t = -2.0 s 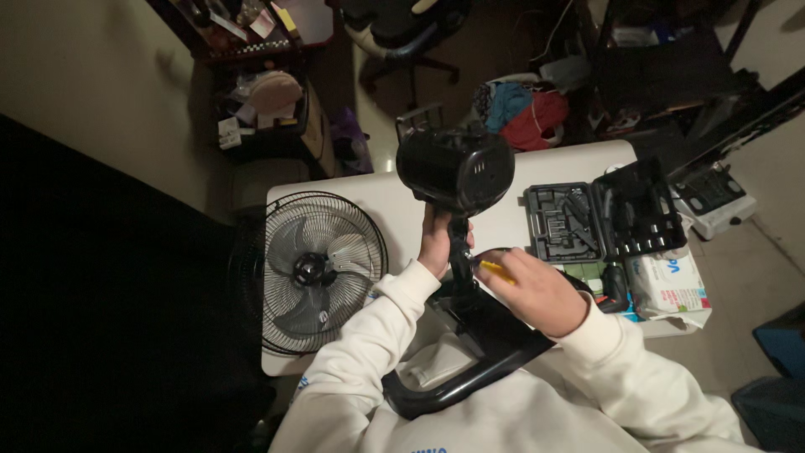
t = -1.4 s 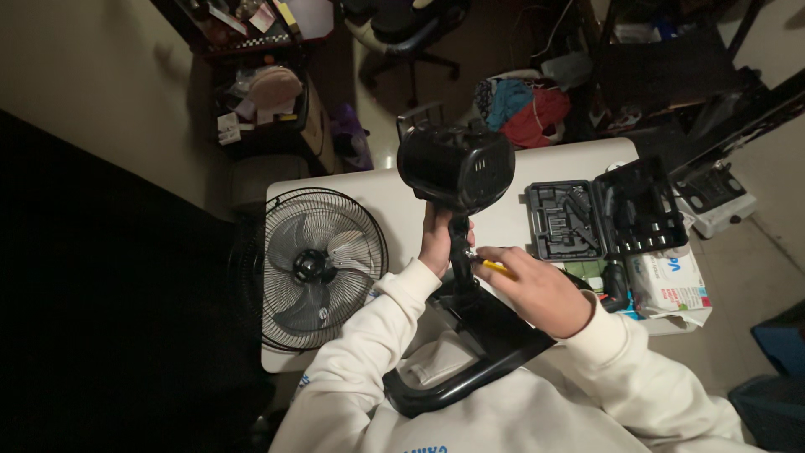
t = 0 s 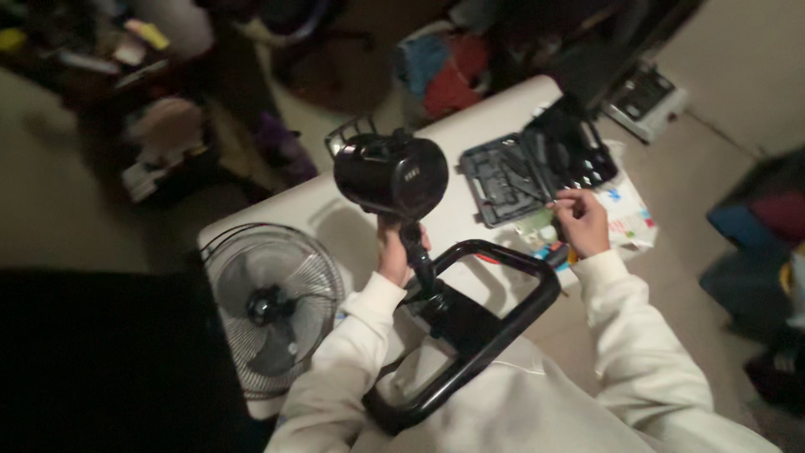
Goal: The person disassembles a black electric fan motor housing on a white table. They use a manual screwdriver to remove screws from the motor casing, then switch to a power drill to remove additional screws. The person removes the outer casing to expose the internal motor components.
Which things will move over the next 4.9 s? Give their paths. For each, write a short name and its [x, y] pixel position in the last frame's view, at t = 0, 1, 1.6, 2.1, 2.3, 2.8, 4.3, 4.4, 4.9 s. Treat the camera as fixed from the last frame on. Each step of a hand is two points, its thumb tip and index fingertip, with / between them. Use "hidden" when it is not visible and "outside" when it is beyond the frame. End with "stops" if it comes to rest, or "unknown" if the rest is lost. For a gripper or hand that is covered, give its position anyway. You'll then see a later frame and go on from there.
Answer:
black fan motor housing: [391, 177] [436, 169] [429, 144] [443, 138] [442, 141] [469, 91] [458, 172] [453, 173] [461, 169]
black fan base stand: [460, 330] [474, 319] [464, 311] [439, 317] [443, 317] [461, 326] [448, 316] stops
yellow-handled screwdriver: hidden hidden hidden [453, 254] [455, 256] [464, 221] [497, 279] [499, 279] [495, 270]
left hand: [394, 214]/[411, 213] [432, 204]/[437, 200] [401, 189]/[417, 171] [417, 236]/[430, 212] [446, 261]/[451, 253] [463, 274]/[466, 272] [433, 250]/[406, 203] [432, 251]/[407, 207] [433, 250]/[398, 202]
right hand: [554, 206]/[553, 198] [538, 213]/[540, 202] [416, 239]/[420, 201] [411, 221]/[414, 187] [413, 224]/[418, 191] [431, 173]/[435, 169] [455, 244]/[445, 235] [454, 244]/[446, 238] [454, 231]/[442, 230]

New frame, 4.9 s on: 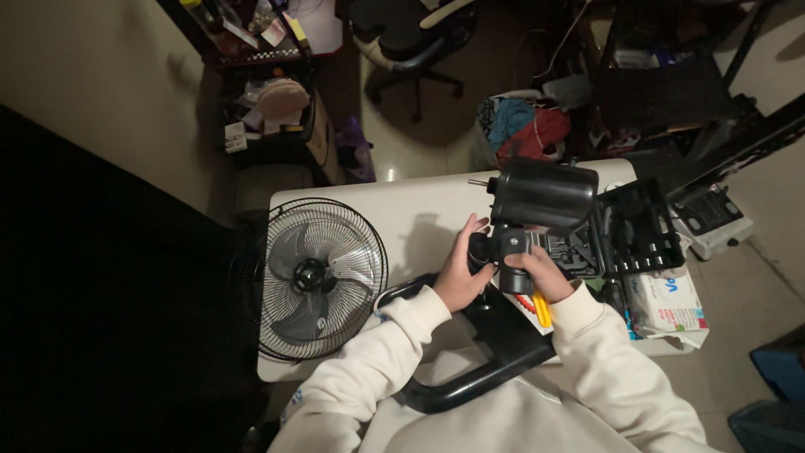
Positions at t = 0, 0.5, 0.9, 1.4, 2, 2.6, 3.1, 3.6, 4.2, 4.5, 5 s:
black fan motor housing: [538, 204] [555, 205] [575, 206] [531, 182] [479, 188] [478, 200] [484, 207] [510, 213] [619, 244] [641, 235] [648, 238]
black fan base stand: [481, 335] [482, 339] [485, 328] [321, 248] [313, 262] [313, 259] stops
yellow-handled screwdriver: [541, 308] [540, 296] [576, 320] [519, 297] [472, 290] [471, 296] [474, 304] [484, 313] [542, 301] [559, 302] [559, 301]
left hand: [490, 269]/[473, 215] [501, 273]/[494, 240] [468, 263]/[462, 246] [283, 236]/[261, 227] [318, 261]/[301, 254] [321, 255]/[292, 243] [311, 257]/[278, 239] [439, 266]/[438, 258] [479, 274]/[491, 269] [507, 285]/[507, 279] [529, 308]/[537, 295]
right hand: [512, 259]/[499, 256] [528, 243]/[511, 237] [562, 261]/[533, 247] [491, 255]/[485, 233] [445, 253]/[439, 242] [445, 259]/[439, 247] [449, 264]/[443, 251] [464, 276]/[460, 261] [529, 258]/[528, 238] [542, 259]/[542, 236] [548, 249]/[547, 232]

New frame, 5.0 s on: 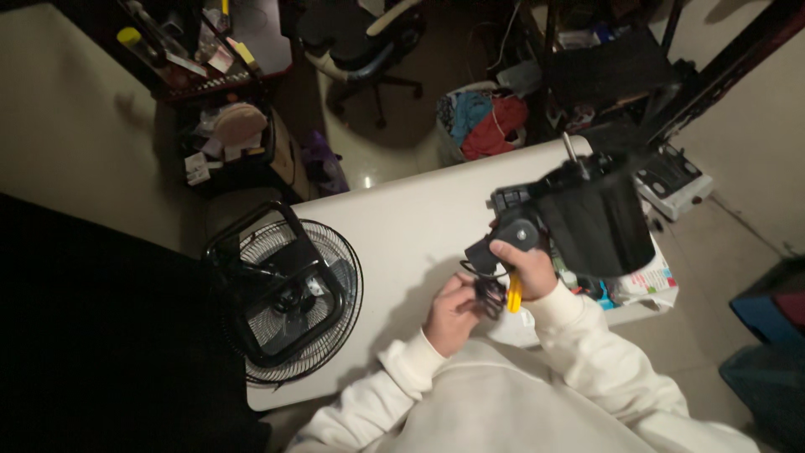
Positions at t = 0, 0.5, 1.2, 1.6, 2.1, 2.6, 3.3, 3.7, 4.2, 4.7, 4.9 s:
black fan motor housing: [587, 220] [593, 231] [583, 224] [532, 218] [488, 225] [457, 227] [494, 234] [494, 243] [487, 268] [447, 277] [441, 259]
yellow-handled screwdriver: [514, 293] [506, 296] [521, 302] [523, 309] [513, 311] [526, 297] [508, 291] [505, 293] [496, 300] [489, 305] [499, 351]
left hand: [486, 305]/[491, 292] [452, 285]/[459, 256] [444, 260]/[458, 261] [482, 290]/[487, 279] [480, 303]/[476, 288] [450, 295]/[435, 269] [469, 300]/[470, 279] [476, 294]/[474, 284] [500, 316]/[462, 274] [466, 315]/[465, 286] [444, 306]/[432, 275]
right hand: [497, 244]/[495, 227] [490, 248]/[494, 228] [494, 262]/[494, 242] [476, 282]/[473, 273] [456, 295]/[451, 260] [518, 242]/[500, 226] [532, 213]/[483, 208] [519, 206]/[470, 205] [508, 219]/[461, 220] [498, 241]/[474, 251] [488, 305]/[484, 309]

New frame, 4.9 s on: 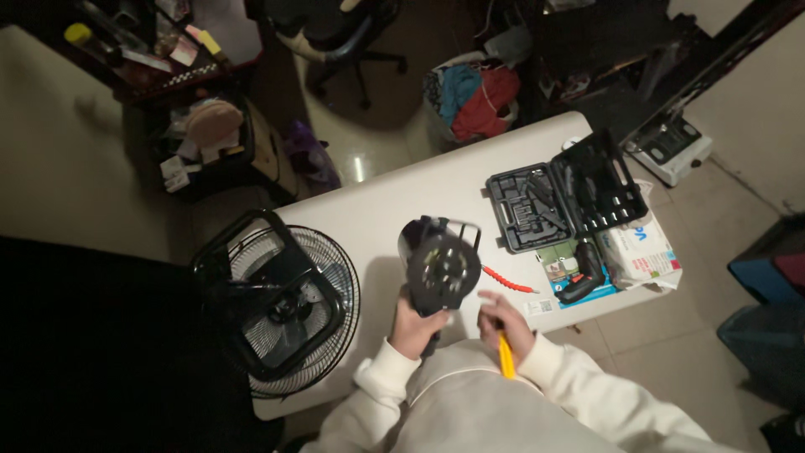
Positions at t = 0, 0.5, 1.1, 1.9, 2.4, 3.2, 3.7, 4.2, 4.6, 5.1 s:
black fan motor housing: [440, 264] [435, 259] [420, 261] [419, 260] [425, 263] [445, 252] stops
yellow-handled screwdriver: [506, 355] [503, 341] [508, 260] [512, 266] stops
orange flexible screwdriver shaft: [508, 282] [508, 282] [508, 282] [515, 248] [494, 321] [521, 304] [525, 307] [521, 293] stops
left hand: [446, 313]/[433, 280] [441, 306]/[429, 288] [434, 303]/[423, 277] [430, 305]/[408, 279] [432, 310]/[412, 282] [449, 297]/[433, 270] [444, 296]/[409, 254] [444, 296]/[406, 248] [442, 296]/[405, 248] [441, 295]/[415, 253]
right hand: [491, 305]/[487, 309] [498, 300]/[486, 308] [505, 263]/[505, 246] [526, 228]/[525, 218] [497, 297]/[491, 275] [493, 280]/[492, 270] [496, 281]/[494, 273] [492, 272]/[493, 267] stops

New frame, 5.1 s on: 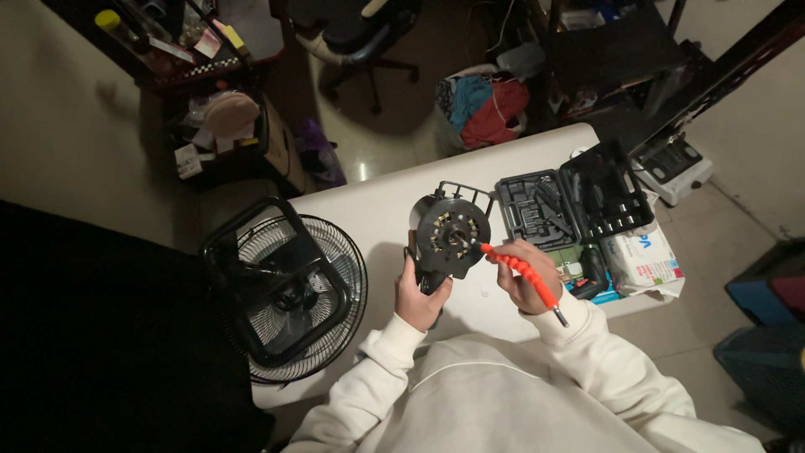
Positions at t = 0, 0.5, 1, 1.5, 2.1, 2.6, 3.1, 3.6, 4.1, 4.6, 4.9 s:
orange flexible screwdriver shaft: [526, 272] [527, 263] [503, 258] [519, 275] [514, 247] [520, 260] [514, 240] [519, 256] [527, 239] [516, 244] [525, 251]
left hand: [448, 278]/[423, 236] [448, 281]/[414, 231] [449, 281]/[418, 236] [448, 277]/[419, 235] [450, 279]/[433, 246] [451, 278]/[434, 246] [452, 280]/[432, 244] [453, 280]/[435, 248] [454, 282]/[427, 240] [455, 281]/[431, 244] [453, 279]/[437, 251]
right hand: [499, 259]/[497, 249] [500, 259]/[500, 246] [489, 257]/[494, 243] [484, 266]/[483, 254] [482, 253]/[497, 250] [480, 258]/[487, 243] [482, 252]/[485, 240] [479, 253]/[489, 244] [485, 248]/[495, 239] [494, 248]/[497, 240] [487, 254]/[498, 232]

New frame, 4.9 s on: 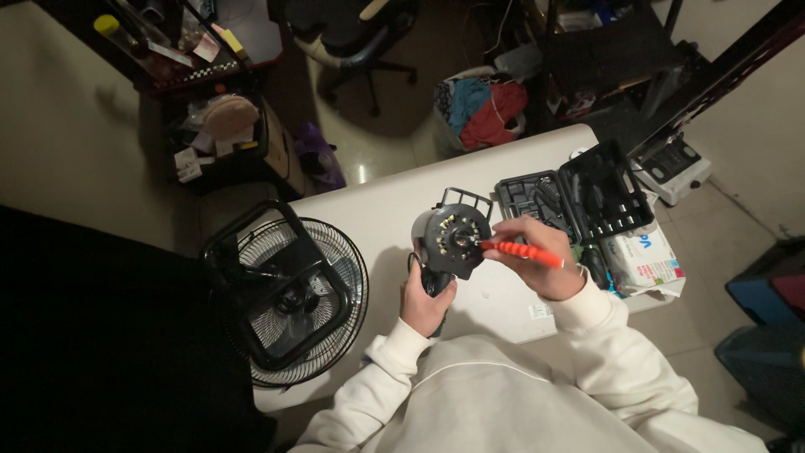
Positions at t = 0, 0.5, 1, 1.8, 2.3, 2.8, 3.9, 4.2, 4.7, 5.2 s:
black fan motor housing: [453, 238] [449, 237] [450, 238] [450, 239] [448, 238] [447, 241] [468, 241] stops
orange flexible screwdriver shaft: [526, 252] [493, 231] [512, 224] [509, 234] [522, 242] [525, 246] [543, 256] [537, 256] [536, 258] [549, 248]
left hand: [454, 280]/[437, 252] [451, 281]/[433, 254] [452, 282]/[437, 258] [452, 284]/[421, 243] [451, 282]/[418, 241] [450, 285]/[416, 242] [467, 285]/[434, 241] stops
right hand: [488, 255]/[499, 233] [491, 245]/[487, 231] [492, 242]/[489, 225] [482, 239]/[498, 234] [482, 243]/[488, 236] [477, 251]/[485, 243] [491, 250]/[502, 248] [493, 254]/[503, 250] [494, 254]/[505, 252] [496, 252]/[511, 257]

